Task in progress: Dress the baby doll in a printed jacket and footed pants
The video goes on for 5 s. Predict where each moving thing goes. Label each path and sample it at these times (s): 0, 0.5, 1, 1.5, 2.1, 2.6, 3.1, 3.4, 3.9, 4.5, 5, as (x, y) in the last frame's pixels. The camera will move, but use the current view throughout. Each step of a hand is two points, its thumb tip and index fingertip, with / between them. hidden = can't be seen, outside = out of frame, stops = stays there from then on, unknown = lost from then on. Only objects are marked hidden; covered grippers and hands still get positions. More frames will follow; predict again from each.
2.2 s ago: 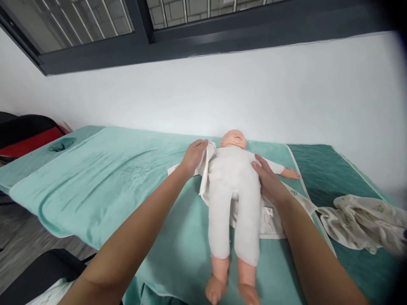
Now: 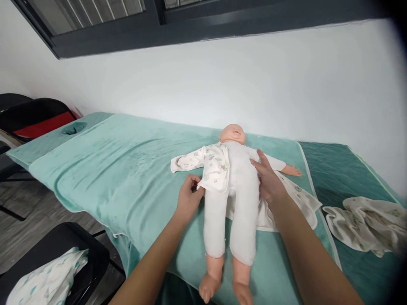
printed baby jacket: (215, 168) (206, 168) (198, 168) (198, 168) (197, 169) (198, 178) (214, 160) (210, 173) (219, 159) (224, 161) (222, 155)
left hand: (204, 187)/(202, 185) (186, 182)/(186, 179) (178, 168)/(177, 159) (167, 165)/(170, 156) (169, 160)/(170, 154) (209, 153)/(210, 145) (238, 144)/(236, 149) (234, 157)/(246, 159) (201, 183)/(206, 166) (222, 189)/(227, 190) (239, 190)/(238, 173)

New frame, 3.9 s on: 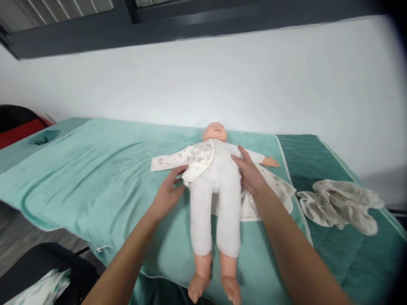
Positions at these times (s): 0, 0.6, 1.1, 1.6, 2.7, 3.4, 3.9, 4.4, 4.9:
baby doll: (216, 176) (219, 175) (219, 175) (218, 175) (217, 182) (212, 181) (213, 185) stops
printed baby jacket: (201, 159) (204, 160) (203, 155) (204, 158) (247, 188) (247, 178) (250, 179) (217, 173) (212, 171)
left hand: (185, 184)/(189, 167) (203, 188)/(209, 188) (221, 187)/(218, 171) (205, 186)/(216, 178) (262, 159)/(263, 153) (240, 152)/(246, 150) (248, 160)/(248, 148) (218, 138)/(223, 140) (184, 172)/(188, 169)
right hand: (232, 155)/(238, 146) (232, 154)/(238, 145) (232, 154)/(237, 145) (231, 155)/(238, 146) (261, 166)/(262, 171) (287, 152)/(280, 158) (275, 148)/(262, 148) (254, 177)/(234, 164) (243, 158)/(241, 146)

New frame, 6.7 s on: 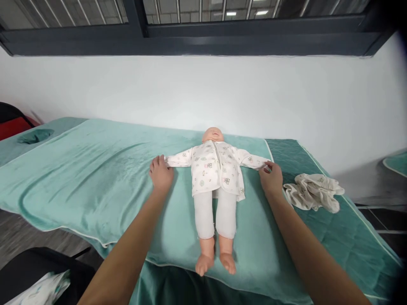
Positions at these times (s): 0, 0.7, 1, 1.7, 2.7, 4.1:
left hand: (168, 167)/(164, 157) (154, 171)/(158, 161) (154, 171)/(157, 162) (155, 171)/(158, 162) (155, 169)/(159, 162) (192, 200)/(198, 191)
right hand: (261, 169)/(266, 163) (265, 166)/(268, 161) (264, 166)/(265, 160) (252, 163)/(252, 155) (216, 150)/(220, 152) (238, 197)/(241, 185)

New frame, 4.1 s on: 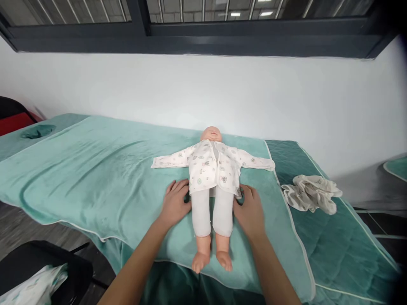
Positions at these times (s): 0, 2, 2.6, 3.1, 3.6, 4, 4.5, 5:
printed baby jacket: (214, 166) (214, 160) (215, 160) (216, 161) (212, 161) (210, 159) (214, 158) (217, 159)
left hand: (190, 198)/(196, 189) (199, 153)/(201, 152) (176, 148)/(178, 146) (165, 149)/(159, 145) (168, 154)/(164, 145) (176, 156)/(178, 150) (190, 186)/(194, 172) (192, 173)/(194, 165)
right hand: (235, 196)/(238, 185) (233, 157)/(228, 154) (259, 160)/(258, 157) unknown

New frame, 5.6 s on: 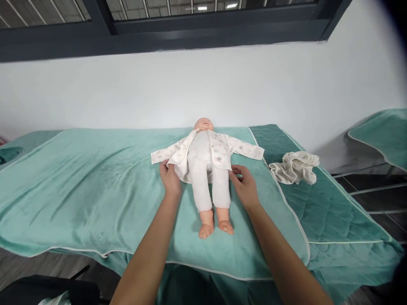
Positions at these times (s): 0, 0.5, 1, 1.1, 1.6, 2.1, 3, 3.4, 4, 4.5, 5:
printed baby jacket: (214, 151) (220, 146) (222, 146) (226, 154) stops
printed footed pants: (294, 168) (294, 168) (294, 168) (294, 168) (288, 184) (213, 181) (202, 197) (205, 199) (207, 197) (199, 191) (212, 178)
left hand: (172, 161)/(171, 160) (175, 166)/(171, 159) (178, 166)/(177, 159) (179, 167)/(179, 160) (186, 168)/(188, 162) (205, 172)/(201, 153) (176, 151)/(176, 152) (185, 156)/(185, 158) (205, 162)/(202, 165) (209, 151)/(210, 146) (223, 154)/(219, 140)
right hand: (231, 171)/(231, 167) (247, 163)/(244, 170) (257, 165)/(254, 165) (280, 161)/(277, 150) (269, 165)/(272, 164) (214, 122)/(216, 114) unknown

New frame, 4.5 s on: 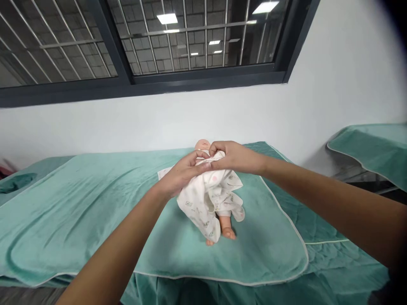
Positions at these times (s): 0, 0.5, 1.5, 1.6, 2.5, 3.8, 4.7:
printed footed pants: (207, 193) (216, 184) (217, 186) (216, 188) (229, 190) (227, 246) (223, 219)
left hand: (213, 164)/(212, 162) (222, 166)/(218, 157) (215, 168)/(215, 159) (217, 171)/(216, 159) (227, 196)/(226, 184) (233, 228)/(233, 229) (227, 203)/(226, 196)
right hand: (207, 168)/(212, 161) (215, 140)/(219, 150) (219, 180)/(213, 170) (217, 177)/(213, 169) unknown

